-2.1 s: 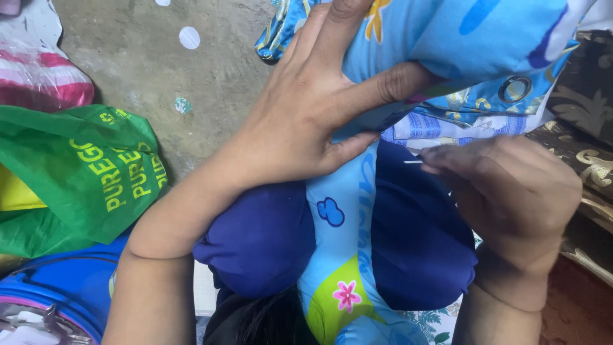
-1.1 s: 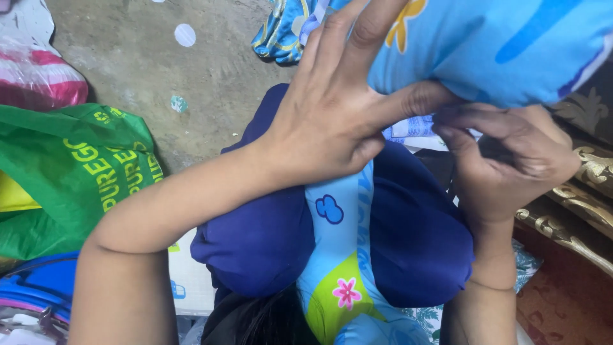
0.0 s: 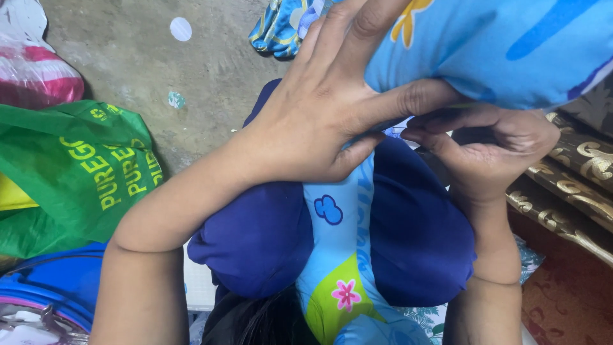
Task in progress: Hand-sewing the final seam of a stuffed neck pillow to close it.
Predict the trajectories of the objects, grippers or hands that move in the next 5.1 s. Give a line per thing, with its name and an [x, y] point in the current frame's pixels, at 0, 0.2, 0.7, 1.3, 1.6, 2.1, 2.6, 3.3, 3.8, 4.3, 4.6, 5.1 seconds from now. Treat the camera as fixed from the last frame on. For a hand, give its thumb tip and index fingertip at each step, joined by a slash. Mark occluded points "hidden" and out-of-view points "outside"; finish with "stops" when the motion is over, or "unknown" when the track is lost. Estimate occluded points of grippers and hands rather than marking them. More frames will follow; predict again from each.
blue floral stuffed neck pillow: [364, 142] [363, 142] [362, 143] [362, 141] [361, 144] [361, 145] [361, 148] [361, 125] [367, 119] [362, 120] [360, 124] [357, 122]
sewing needle with dark thread: [398, 135] [396, 133] [393, 134] [390, 133] hidden hidden hidden [379, 128] [415, 115] [406, 100] [404, 102] [386, 112]
left hand: [368, 135]/[449, 88] [367, 136]/[448, 90] [369, 134]/[449, 88] [372, 130]/[447, 85] [376, 111]/[466, 88] [397, 108]/[466, 92] [377, 113]/[454, 86] [394, 150]/[443, 58] [390, 149]/[443, 53] [383, 143]/[448, 53] [393, 147]/[438, 66] [374, 153]/[440, 61]
right hand: [409, 127]/[434, 129] [412, 128]/[431, 126] [403, 129]/[432, 126] [399, 126]/[425, 117] [425, 116]/[457, 70] [410, 111]/[441, 71] [401, 110]/[437, 84] [383, 127]/[394, 121] [416, 112]/[428, 122] [415, 112]/[423, 107] [413, 108]/[416, 104] [404, 113]/[402, 108]

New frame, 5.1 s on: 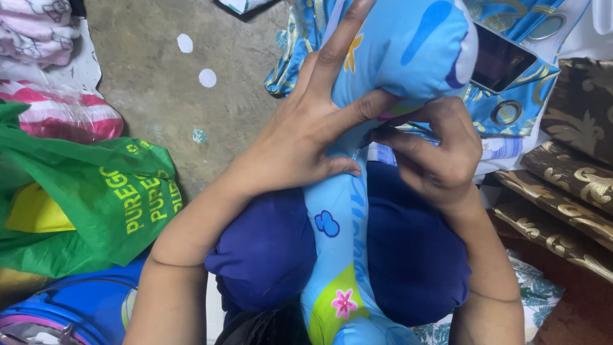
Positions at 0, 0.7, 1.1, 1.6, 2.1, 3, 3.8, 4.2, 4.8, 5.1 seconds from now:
blue floral stuffed neck pillow: [345, 146] [344, 148] [346, 145] [348, 143] [354, 144] [351, 151] [348, 192] [342, 222] [293, 232] [281, 237]
sewing needle with dark thread: [368, 137] [363, 153] [399, 158] [433, 162] [457, 166] [419, 158] [435, 166] [405, 183] [337, 221] hidden
left hand: [363, 173]/[400, 97] [348, 172]/[397, 92] [358, 178]/[398, 89] [356, 171]/[392, 90] [361, 172]/[393, 90] [390, 165]/[389, 106] [372, 170]/[403, 150] [362, 195]/[410, 178] [347, 201]/[354, 169] [348, 177]/[339, 165]
right hand: [384, 138]/[379, 133] [368, 140]/[365, 155] [455, 203]/[454, 217] [489, 185]/[492, 186] [471, 164]/[474, 155] [414, 158]/[418, 156] [436, 178]/[445, 165] [370, 208]/[369, 207] [346, 225]/[342, 218] [409, 276]/[399, 261]

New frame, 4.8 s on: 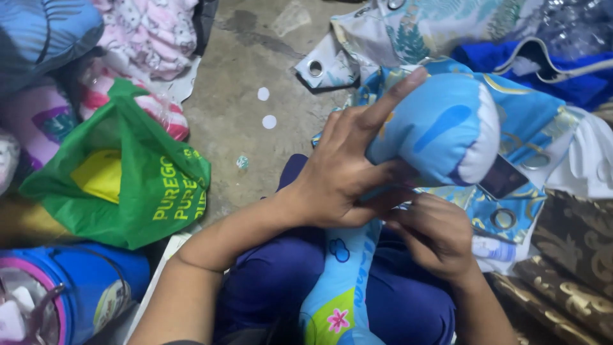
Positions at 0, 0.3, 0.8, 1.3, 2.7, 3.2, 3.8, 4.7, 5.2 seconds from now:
blue floral stuffed neck pillow: [364, 206] [350, 211] [375, 188] [419, 185] [392, 197] [386, 195] [388, 191] stops
sewing needle with dark thread: [383, 221] hidden hidden hidden [389, 201] [384, 198] [397, 212] [402, 195] [403, 198]
left hand: [412, 193]/[431, 165] [420, 174]/[420, 160] [402, 154]/[396, 123] [404, 148]/[421, 113] [414, 156]/[413, 116] [410, 150]/[409, 110] [409, 158]/[417, 120] [400, 184]/[440, 141] [400, 186]/[436, 147]
right hand: [389, 227]/[389, 219] [446, 262]/[437, 253] [399, 221]/[417, 194] [424, 216]/[421, 214] [386, 211]/[396, 210] [382, 214]/[395, 201] [394, 225]/[399, 222] [442, 218]/[434, 219] [432, 231]/[424, 231]

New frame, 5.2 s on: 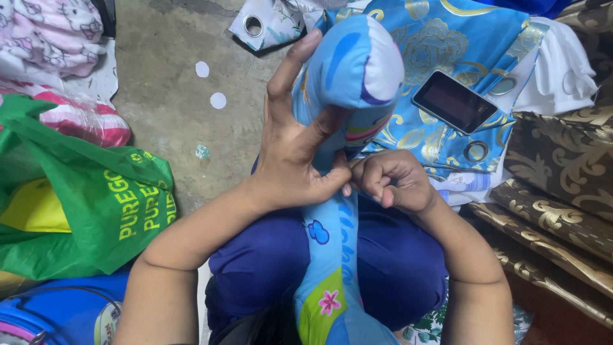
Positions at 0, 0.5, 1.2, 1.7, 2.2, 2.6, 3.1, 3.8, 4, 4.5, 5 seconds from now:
blue floral stuffed neck pillow: [333, 163] [331, 168] [327, 171] [325, 171] [328, 169] [340, 163] [343, 153] stops
sewing needle with dark thread: [349, 171] [341, 175] [337, 183] [343, 193] [367, 155] hidden hidden [379, 157] [369, 150] stops
left hand: [346, 157]/[365, 108] [367, 134]/[357, 97] [354, 125]/[347, 88] [338, 121]/[343, 81] [338, 141]/[344, 76] [365, 128]/[389, 96] [361, 164]/[386, 117] [355, 165]/[385, 116] [354, 166]/[385, 117] [356, 165]/[390, 114] [355, 171]/[391, 116]
right hand: [382, 200]/[379, 199] [374, 206]/[377, 203] [356, 216]/[365, 213] [376, 222]/[384, 218] [388, 180]/[379, 177] [371, 137]/[381, 110] [387, 140]/[411, 88] [387, 160]/[387, 156] [388, 154]/[380, 146] [378, 164]/[371, 153] [376, 156]/[426, 125]

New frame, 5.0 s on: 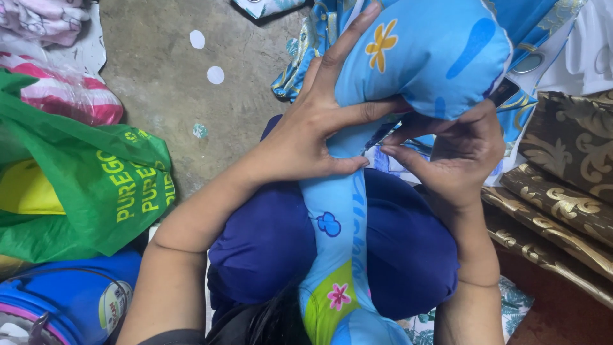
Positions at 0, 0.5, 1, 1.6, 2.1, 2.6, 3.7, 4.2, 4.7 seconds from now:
sewing needle with dark thread: [377, 145] [373, 146] [371, 145] [370, 141] [363, 144] [358, 146] [356, 154] [358, 154] hidden
left hand: [363, 162]/[408, 105] [365, 160]/[408, 104] [364, 158]/[407, 104] [354, 154]/[405, 108] [344, 150]/[407, 116] [348, 149]/[401, 118] [359, 155]/[392, 119] [353, 153]/[385, 120] [359, 158]/[378, 119]
right hand: [388, 150]/[449, 118] [387, 146]/[441, 129] [387, 145]/[439, 136] [384, 139]/[406, 88] [400, 104]/[399, 75] [368, 139]/[384, 84] [367, 148]/[360, 151] [360, 162]/[358, 165] [475, 131]/[480, 128]

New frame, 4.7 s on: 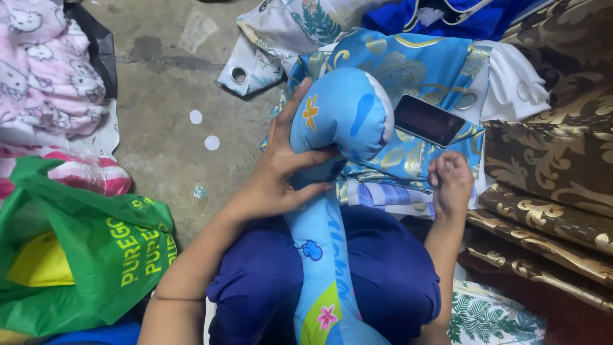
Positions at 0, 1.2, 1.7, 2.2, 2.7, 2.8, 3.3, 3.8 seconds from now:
sewing needle with dark thread: hidden hidden hidden [376, 209] [427, 224] [431, 228] hidden hidden
left hand: [330, 188]/[339, 155] [331, 186]/[345, 149] [330, 185]/[336, 145] [332, 189]/[343, 145] [329, 186]/[341, 144] [328, 185]/[340, 145] [328, 183]/[344, 142] [329, 160]/[325, 151]
right hand: [439, 160]/[443, 156] [445, 214]/[458, 199] [383, 239]/[383, 240] [387, 221]/[389, 219] [436, 217]/[434, 221] [435, 222]/[435, 224] [409, 224]/[407, 226] [422, 239]/[423, 237]

